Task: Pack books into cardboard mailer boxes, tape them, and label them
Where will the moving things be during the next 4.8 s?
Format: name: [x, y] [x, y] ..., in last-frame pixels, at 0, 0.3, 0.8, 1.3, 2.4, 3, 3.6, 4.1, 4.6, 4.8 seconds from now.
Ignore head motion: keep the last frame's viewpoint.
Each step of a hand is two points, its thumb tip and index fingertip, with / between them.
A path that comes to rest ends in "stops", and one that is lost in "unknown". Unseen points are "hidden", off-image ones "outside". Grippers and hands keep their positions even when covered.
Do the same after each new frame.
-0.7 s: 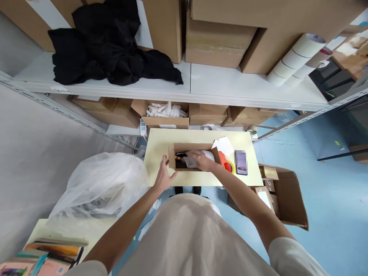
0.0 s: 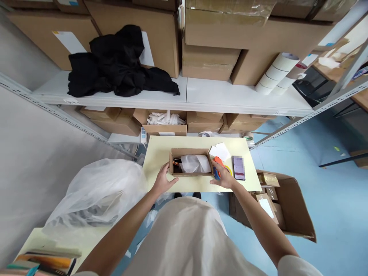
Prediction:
small cardboard mailer box: [191, 163] [190, 163] [190, 161] [190, 162] [191, 161] [188, 168] [182, 173] [182, 176] stops
blue and orange tape dispenser: [221, 167] [221, 167] [221, 167] [221, 167] [221, 167] [219, 159] [195, 166] [195, 167] [186, 169] [186, 168]
left hand: [177, 177]/[171, 162] [179, 177]/[180, 164] [177, 163]/[177, 156] [176, 163]/[176, 154] [187, 173]/[186, 160] [184, 178]/[185, 165] [181, 180]/[182, 167] [182, 164]/[182, 169] [165, 167]/[165, 171] [168, 168]/[169, 168]
right hand: [210, 182]/[212, 160] [206, 182]/[201, 166] [203, 167]/[205, 153] [203, 167]/[201, 160] [206, 166]/[208, 158] [222, 163]/[221, 166] [198, 160]/[203, 167] [197, 163]/[205, 169] [189, 163]/[198, 170] [188, 163]/[197, 170]

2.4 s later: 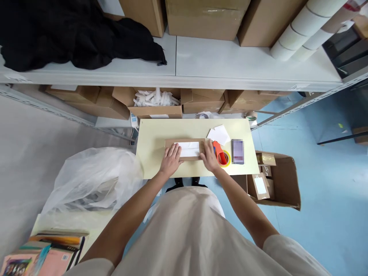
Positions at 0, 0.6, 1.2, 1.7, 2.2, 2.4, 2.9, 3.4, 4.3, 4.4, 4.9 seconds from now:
small cardboard mailer box: [186, 150] [183, 156] [176, 163] [175, 166] [175, 166] [175, 166] [178, 165] [182, 160] [177, 154] stops
blue and orange tape dispenser: [221, 155] [217, 146] [188, 157] [186, 159] [176, 161] [175, 161] [176, 161] [213, 161] [218, 157] [223, 157] [225, 155]
left hand: [183, 161]/[181, 148] [179, 166]/[179, 153] [176, 170]/[176, 156] [175, 153]/[176, 158] [157, 155]/[159, 159] [161, 156]/[163, 155] [169, 175]/[165, 147] [170, 170]/[169, 146] [198, 168]/[196, 147] [198, 168]/[197, 147] [197, 168]/[197, 160]
right hand: [203, 154]/[206, 144] [220, 151]/[219, 153] [192, 151]/[199, 156] [192, 153]/[201, 159] [182, 154]/[193, 160] [181, 154]/[192, 161] [181, 155]/[192, 161] [213, 155]/[222, 163] [218, 154]/[224, 160] [220, 156]/[227, 161] [201, 157]/[204, 158]

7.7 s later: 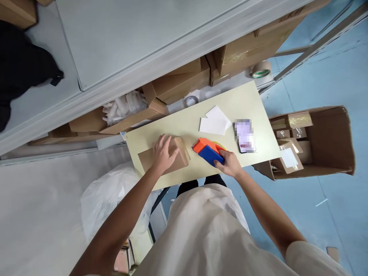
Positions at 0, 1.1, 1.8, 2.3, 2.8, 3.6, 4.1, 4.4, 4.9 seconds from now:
blue and orange tape dispenser: [209, 152] [206, 156] [205, 170] [201, 168] [198, 170] [187, 148] [187, 149] [198, 162] [195, 164]
left hand: [178, 148]/[172, 136] [197, 143]/[195, 146] [186, 146]/[186, 139] [188, 150]/[191, 138] [174, 164]/[180, 152] [173, 145]/[174, 133] [176, 148]/[175, 135] [175, 148]/[173, 136] [157, 145]/[148, 138]
right hand: [215, 161]/[218, 161] [212, 161]/[215, 165] [207, 163]/[201, 164] [202, 161]/[197, 164] [202, 163]/[196, 165] [191, 135]/[190, 138] [192, 155]/[189, 138] [205, 167]/[199, 150] [201, 170]/[202, 152]

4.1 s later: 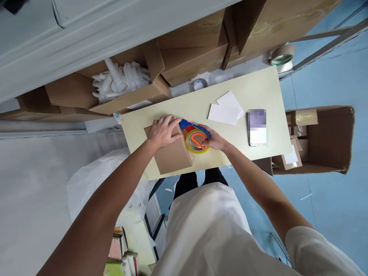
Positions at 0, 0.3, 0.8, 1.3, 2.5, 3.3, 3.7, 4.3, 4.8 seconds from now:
small cardboard mailer box: [170, 148] [171, 149] [168, 145] [162, 137] [168, 144] [158, 142] [158, 141] [158, 142] [161, 148]
blue and orange tape dispenser: [195, 136] [207, 151] [203, 151] [200, 132] [199, 141] [197, 141] [207, 144] [209, 134] [221, 136]
left hand: [181, 135]/[181, 120] [180, 134]/[178, 122] [159, 129]/[149, 121] [176, 142]/[168, 119] [177, 144]/[169, 117] [180, 144]/[171, 122] [180, 144]/[171, 123] [180, 145]/[172, 124] [180, 144]/[166, 126]
right hand: [200, 144]/[196, 125] [213, 158]/[206, 139] [207, 161]/[209, 142] [206, 140]/[202, 125] [203, 150]/[202, 131] [201, 139]/[200, 133] [213, 147]/[204, 133] [208, 132]/[197, 132] [221, 153]/[214, 137]

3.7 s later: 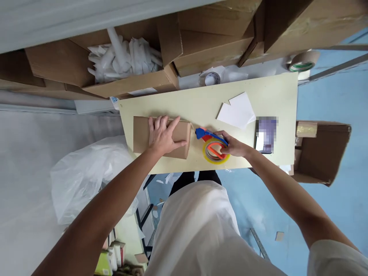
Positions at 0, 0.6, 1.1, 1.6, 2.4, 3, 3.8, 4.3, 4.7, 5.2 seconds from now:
small cardboard mailer box: [162, 137] [163, 138] [166, 142] [167, 137] [171, 136] [182, 146] [184, 139] [180, 141] stops
blue and orange tape dispenser: [213, 146] [216, 135] [230, 140] hidden hidden hidden hidden hidden hidden hidden
white shipping label: [233, 115] [233, 115] [233, 115] [233, 115] [233, 115] [233, 115] [233, 115] [226, 121] [227, 122] [240, 109]
left hand: [185, 142]/[178, 118] [185, 143]/[179, 119] [186, 143]/[173, 121] [158, 155]/[138, 143] [157, 169]/[141, 146] [149, 160]/[151, 150] [162, 149]/[154, 137] [196, 148]/[192, 136] [205, 143]/[204, 132] [239, 125]/[239, 120]
right hand: [220, 151]/[211, 134] [215, 133]/[203, 131] [227, 158]/[224, 141] unknown

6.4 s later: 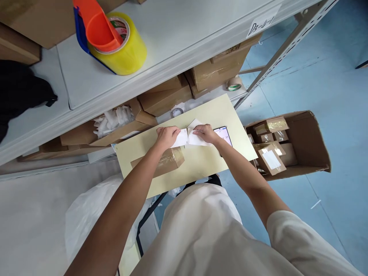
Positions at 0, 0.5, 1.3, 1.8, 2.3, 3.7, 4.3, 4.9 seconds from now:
white shipping label: [179, 138] [166, 136] [129, 188] [99, 222] [85, 237] [150, 182] [139, 195] [122, 212]
left hand: [179, 131]/[180, 134] [162, 129]/[164, 131] [125, 202]/[134, 192] [88, 239]/[104, 226] [87, 238]/[97, 236] [91, 154]/[90, 155] [102, 155]/[105, 151] [105, 222]/[112, 216]
right hand: [193, 133]/[192, 134] [197, 137]/[189, 127] [129, 206]/[124, 198] [105, 234]/[96, 234] [84, 247]/[81, 244] [158, 194]/[164, 195] [146, 203]/[150, 204] [141, 214]/[143, 198]

